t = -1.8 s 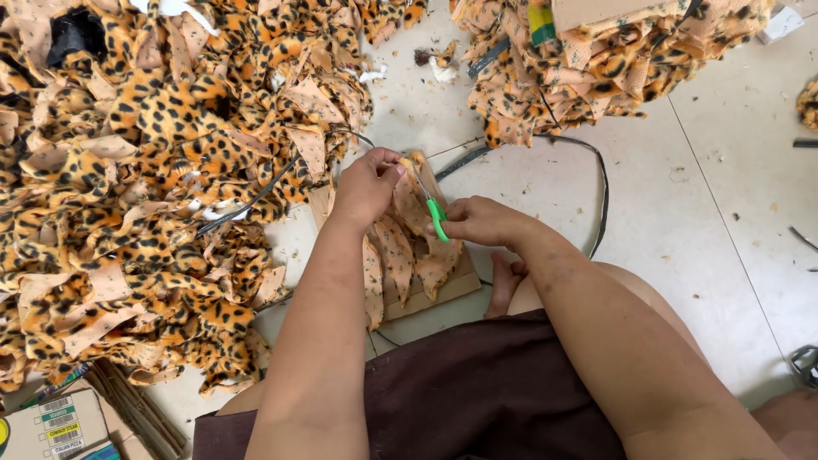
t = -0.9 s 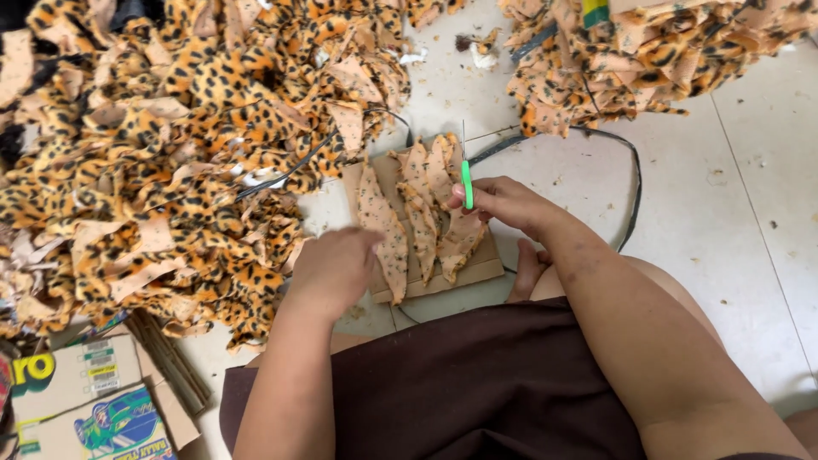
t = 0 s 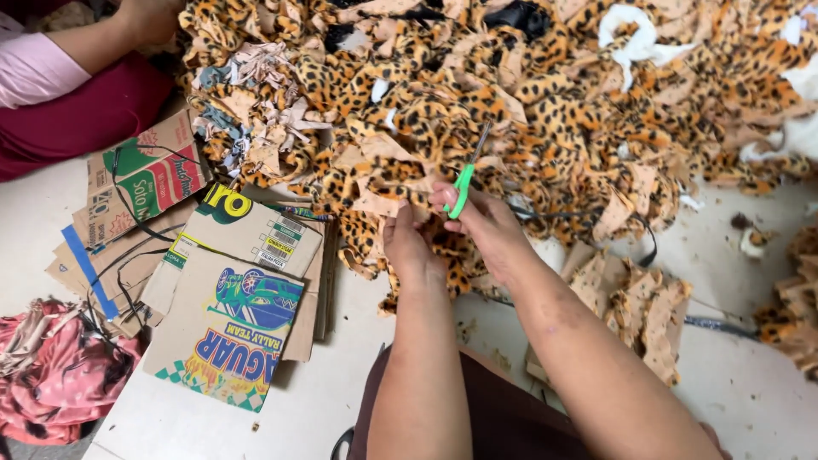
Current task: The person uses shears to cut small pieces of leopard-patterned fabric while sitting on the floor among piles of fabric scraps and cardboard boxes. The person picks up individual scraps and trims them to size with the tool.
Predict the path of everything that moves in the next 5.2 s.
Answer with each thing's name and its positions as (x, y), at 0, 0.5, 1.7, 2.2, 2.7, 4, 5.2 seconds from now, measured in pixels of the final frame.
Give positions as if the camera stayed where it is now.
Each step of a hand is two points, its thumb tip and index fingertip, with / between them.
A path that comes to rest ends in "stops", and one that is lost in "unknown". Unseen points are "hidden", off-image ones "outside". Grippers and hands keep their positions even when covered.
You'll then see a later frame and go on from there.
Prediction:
green-handled scissors: (465, 178) (499, 160) (600, 169) (748, 267) (649, 255) (681, 346) (633, 328)
wide leopard fabric scrap: (381, 198) (381, 196) (455, 221) (684, 320) (625, 313) (648, 335) (621, 332)
left hand: (407, 203)/(403, 211) (397, 213)/(385, 189) (431, 230)/(443, 208) (663, 319)/(689, 285) (626, 330)/(592, 306) (595, 323)/(632, 306) (615, 337)/(626, 298)
right hand: (445, 187)/(433, 192) (483, 181)/(454, 192) (561, 189)/(538, 180) (715, 302)/(751, 266) (650, 282)/(664, 254) (668, 354)/(649, 349) (610, 335)/(634, 304)

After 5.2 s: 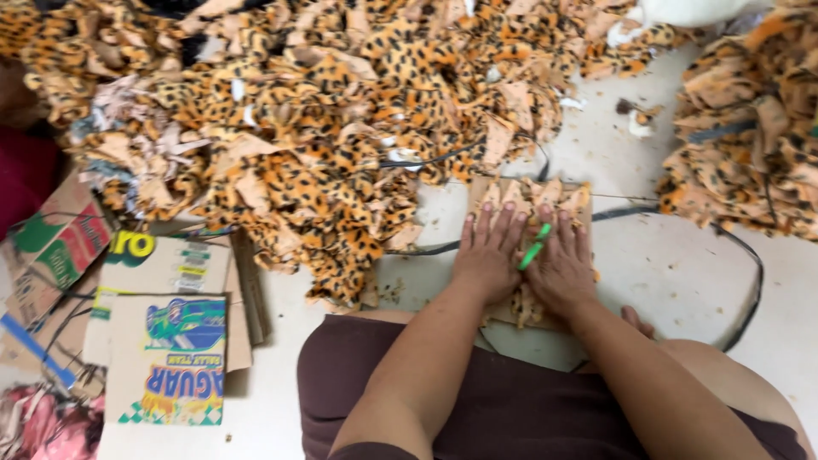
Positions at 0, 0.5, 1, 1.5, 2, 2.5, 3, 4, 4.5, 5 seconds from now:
green-handled scissors: (538, 241) (448, 211) (302, 149) (200, 89) (370, 140) (344, 245) (369, 220) (579, 241) (638, 234) (566, 209)
long leopard fabric strip: hidden (270, 177) (286, 180) (190, 167) (307, 194) (273, 195) (289, 193) (508, 239) (567, 243) (527, 230)
small leopard fabric offcut: hidden hidden hidden hidden hidden hidden (324, 206) (481, 310) (449, 244) (386, 247)
left hand: (519, 256)/(522, 216) (277, 203)/(265, 181) (292, 193)/(289, 183) (301, 221)/(300, 209) (265, 201)/(272, 170) (255, 199)/(288, 168) (281, 197)/(333, 204) (493, 275)/(521, 260) (429, 209)/(445, 208) (352, 196)/(372, 187)
right hand: (519, 255)/(535, 218) (431, 231)/(428, 210) (285, 182)/(290, 176) (215, 153)/(213, 145) (363, 189)/(357, 173) (351, 258)/(352, 295) (373, 232)/(369, 265) (544, 256)/(573, 241) (599, 256)/(612, 223) (554, 238)/(564, 203)

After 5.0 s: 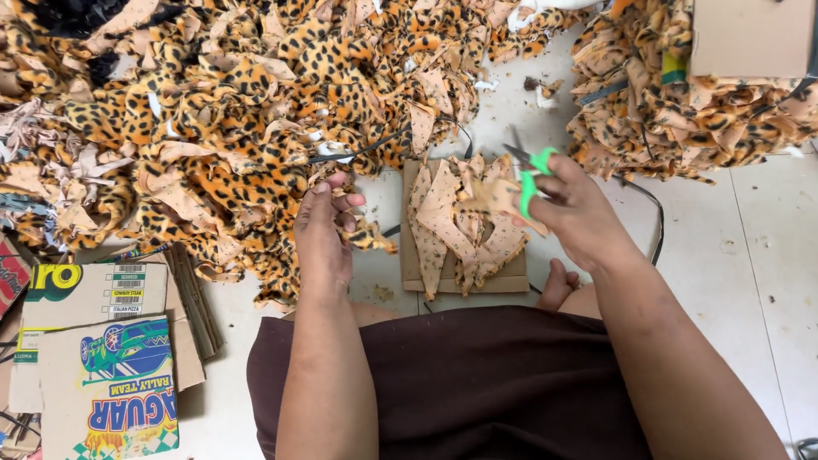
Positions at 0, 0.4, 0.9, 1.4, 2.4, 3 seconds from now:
green-handled scissors: (532, 170) (454, 140) (481, 164) (448, 177) (493, 191) (522, 179)
long leopard fabric strip: (498, 198) (427, 173) (435, 193) (441, 170) stops
small leopard fabric offcut: (364, 235) (370, 230) (394, 229) (436, 205) (458, 193) (472, 206)
left hand: (323, 188)/(341, 176) (331, 183)/(348, 172) (365, 188)/(382, 181) (424, 202)/(429, 167) (425, 209)/(423, 206) (415, 220)/(424, 199)
right hand: (525, 199)/(529, 165) (455, 170)/(452, 136) (488, 186)/(498, 155) (453, 206)/(446, 174) (507, 207)/(506, 186) (521, 198)/(523, 184)

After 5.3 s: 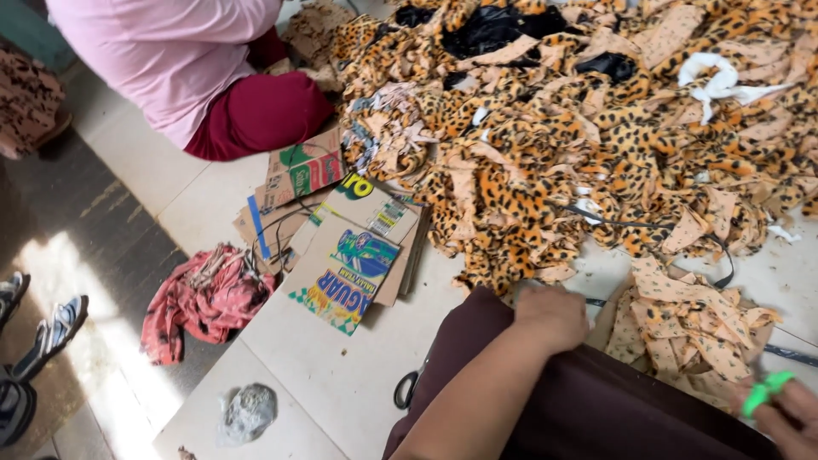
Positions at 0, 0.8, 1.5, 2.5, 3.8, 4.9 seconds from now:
green-handled scissors: (764, 391) (751, 396) (603, 235) (588, 283) (567, 258) (549, 244)
orange spotted fabric scrap: hidden (498, 204) (554, 219) (551, 228) (525, 224) (509, 217)
left hand: (586, 313)/(579, 315) (517, 213)/(510, 220) (576, 220)/(579, 233) (532, 218)/(556, 215) (519, 216)/(531, 241) (499, 209)/(523, 230)
right hand: (732, 411)/(725, 393) (738, 411)/(741, 411) (594, 253)/(592, 240) (581, 290)/(565, 323) (553, 259)/(552, 287) (539, 258)/(546, 278)

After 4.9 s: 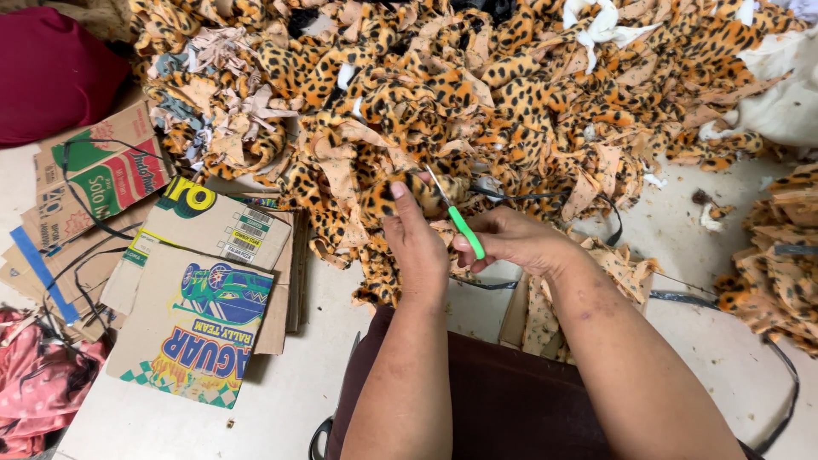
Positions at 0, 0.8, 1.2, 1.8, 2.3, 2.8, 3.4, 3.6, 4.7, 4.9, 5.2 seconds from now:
green-handled scissors: (458, 220) (544, 185) (665, 248) (677, 269) (600, 282) (666, 283) (690, 280) (663, 264) (598, 287) (598, 285) (584, 292)
orange spotted fabric scrap: (406, 194) (465, 194) (536, 251) (659, 337) (611, 325) (654, 332) (684, 331) (654, 309) (573, 304) (567, 302) (552, 297)
left hand: (394, 190)/(425, 205) (472, 203)/(477, 260) (545, 273)/(519, 296) (609, 344)/(605, 328) (581, 326)/(580, 294) (603, 290)/(591, 284) (639, 294)/(619, 275) (605, 302)/(586, 271) (520, 272)/(494, 259) (522, 295)/(487, 260) (494, 289)/(481, 257)
right hand: (450, 241)/(459, 257) (514, 208)/(531, 174) (630, 250)/(615, 237) (641, 281)/(662, 261) (587, 312)/(604, 278) (639, 302)/(651, 277) (656, 293)/(683, 265) (648, 292)/(662, 259) (604, 312)/(617, 301) (600, 312)/(617, 302) (587, 314)/(610, 298)

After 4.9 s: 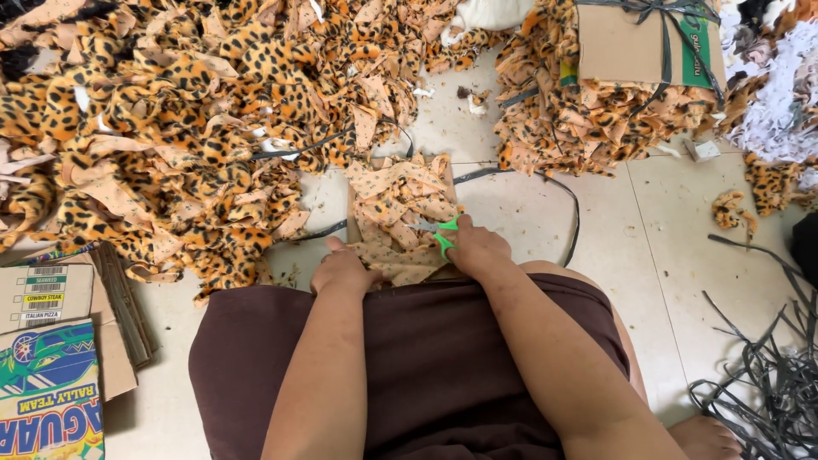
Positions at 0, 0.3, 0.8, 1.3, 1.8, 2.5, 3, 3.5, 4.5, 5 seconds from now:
green-handled scissors: (440, 231) (433, 242) (457, 212) (448, 215) (457, 213) (422, 160) (379, 94) (386, 195) (331, 238) (308, 207)
orange spotted fabric scrap: (403, 262) (398, 261) (402, 249) (402, 244) (407, 244) (408, 274) stops
tapered leopard fabric strip: hidden hidden hidden hidden hidden hidden (356, 119) (331, 174) (262, 167) (241, 171)
left hand: (380, 271)/(338, 254) (367, 274)/(343, 252) (361, 256)/(341, 241) (358, 241)/(351, 243) (352, 236)/(346, 235) (372, 213)/(377, 193) (379, 211)/(376, 200) (316, 167)/(342, 158) (271, 183)/(285, 175) (251, 172)/(276, 165)
right hand: (449, 253)/(461, 238) (442, 260)/(455, 237) (454, 230)/(469, 222) (451, 236)/(464, 226) (455, 231)/(470, 224) (400, 167)/(403, 169) (363, 105)/(363, 118) (377, 220)/(370, 223) (336, 240)/(329, 283) (305, 210)/(306, 247)

